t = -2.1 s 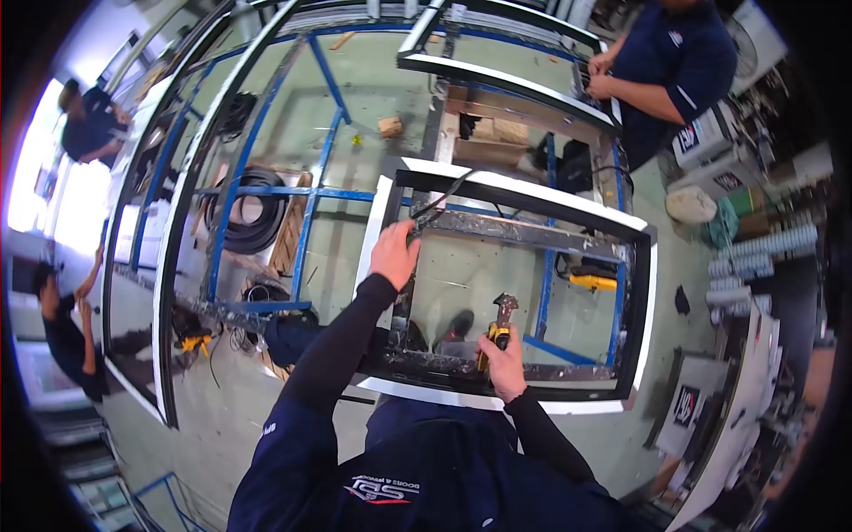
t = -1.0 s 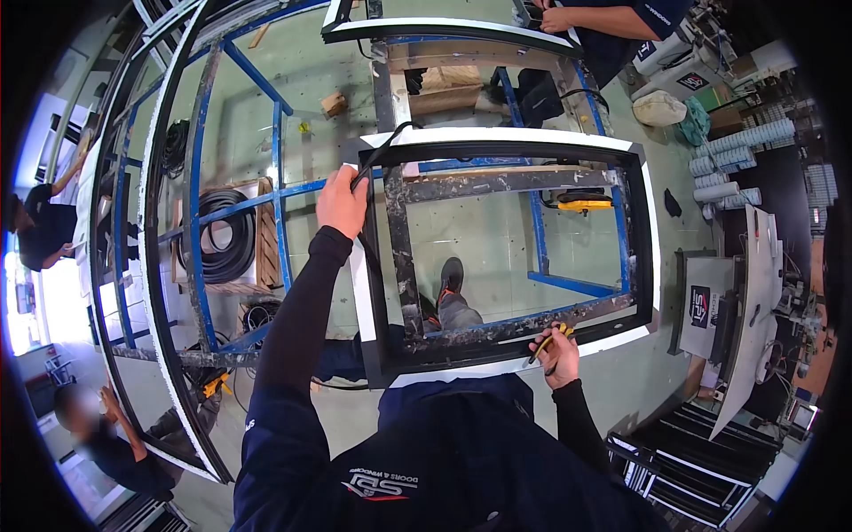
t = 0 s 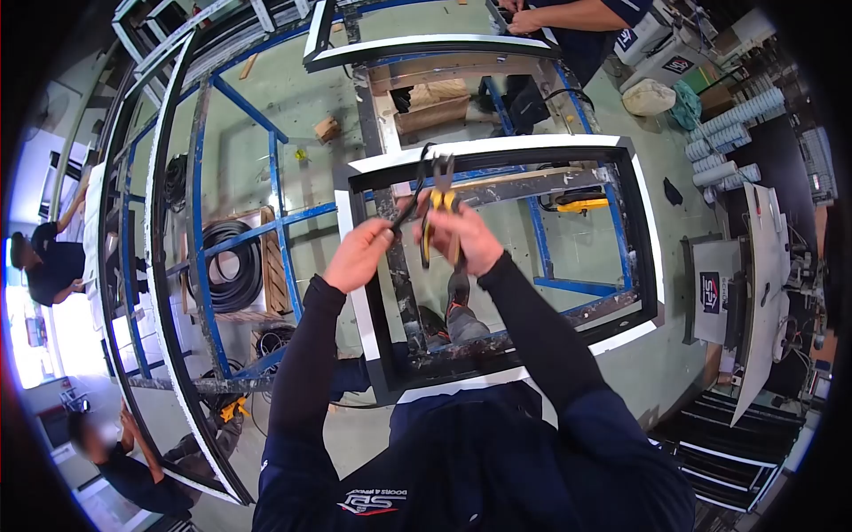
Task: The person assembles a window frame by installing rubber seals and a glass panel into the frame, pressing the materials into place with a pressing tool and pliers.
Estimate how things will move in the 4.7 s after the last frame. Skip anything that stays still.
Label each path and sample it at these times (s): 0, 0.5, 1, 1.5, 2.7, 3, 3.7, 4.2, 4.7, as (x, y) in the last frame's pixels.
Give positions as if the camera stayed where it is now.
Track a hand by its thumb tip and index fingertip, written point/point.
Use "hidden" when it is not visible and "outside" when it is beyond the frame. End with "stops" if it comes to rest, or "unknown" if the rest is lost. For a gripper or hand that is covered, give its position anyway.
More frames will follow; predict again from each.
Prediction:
yellow-handled cutting pliers: (441, 206) (493, 63) (446, 104) (509, 228) (429, 300) stops
black rubber seal strip: (414, 193) (417, 116) (379, 140) (408, 177) (444, 215) (443, 214) stops
left hand: (389, 234)/(392, 234) (358, 189)/(356, 185) (362, 190)/(358, 186) (389, 227)/(387, 223) (399, 279)/(406, 272) (398, 281)/(406, 273) stops
right hand: (435, 213)/(424, 196) (477, 59)/(474, 49) (421, 123)/(424, 106) (496, 228)/(497, 215) (427, 315)/(433, 294) (426, 316)/(431, 296) stops

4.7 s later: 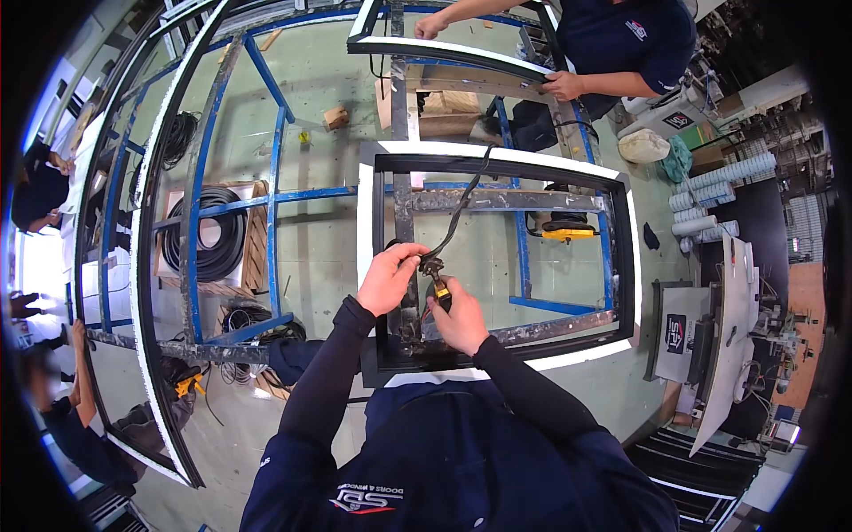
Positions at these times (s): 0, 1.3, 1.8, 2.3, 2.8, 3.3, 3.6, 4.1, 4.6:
yellow-handled cutting pliers: (438, 285) (439, 283) (452, 290) (463, 293) (398, 312) (205, 343) stops
black rubber seal strip: (465, 201) (464, 200) (465, 216) (464, 205) (404, 202) (404, 202) (404, 202) (404, 202) hidden
left hand: (415, 259)/(425, 252) (416, 261)/(424, 253) (438, 262)/(428, 266) (435, 258)/(431, 253) (413, 302)/(425, 295) (205, 343)/(203, 340) (200, 347)/(191, 347) (199, 350)/(197, 356) (201, 355)/(198, 356)
right hand: (432, 300)/(441, 280) (432, 298)/(442, 287) (445, 298)/(451, 288) (452, 304)/(459, 297) (407, 345)/(409, 296) (441, 325)/(444, 306) (451, 334)/(454, 318) (453, 332)/(457, 318) (444, 336)/(449, 321)

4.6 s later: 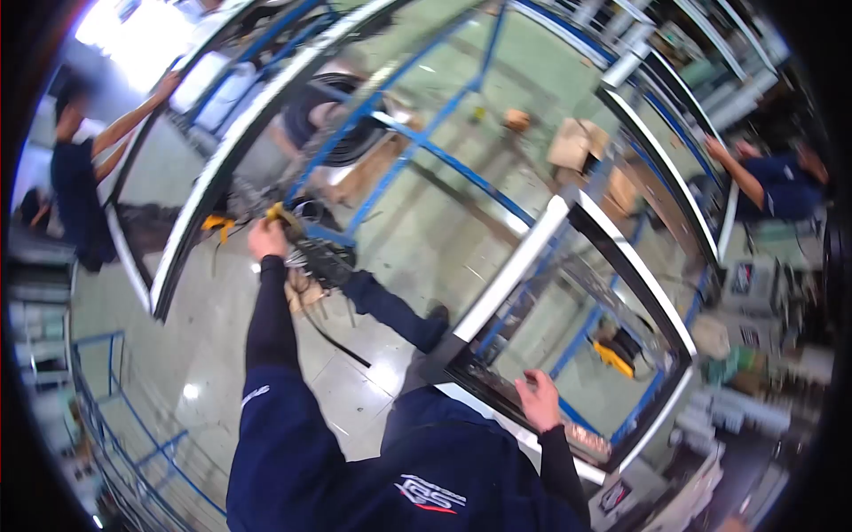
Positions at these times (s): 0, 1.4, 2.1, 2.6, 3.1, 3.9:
black rubber seal strip: hidden (589, 235) (592, 215) (587, 213) stops
left hand: (272, 221)/(266, 219) (433, 278)/(421, 279) (434, 277)/(422, 281) stops
right hand: (517, 382)/(526, 373) (592, 239)/(595, 231) (564, 221)/(572, 222) (563, 217)/(566, 224) (560, 217)/(556, 230) (552, 223)/(549, 237)

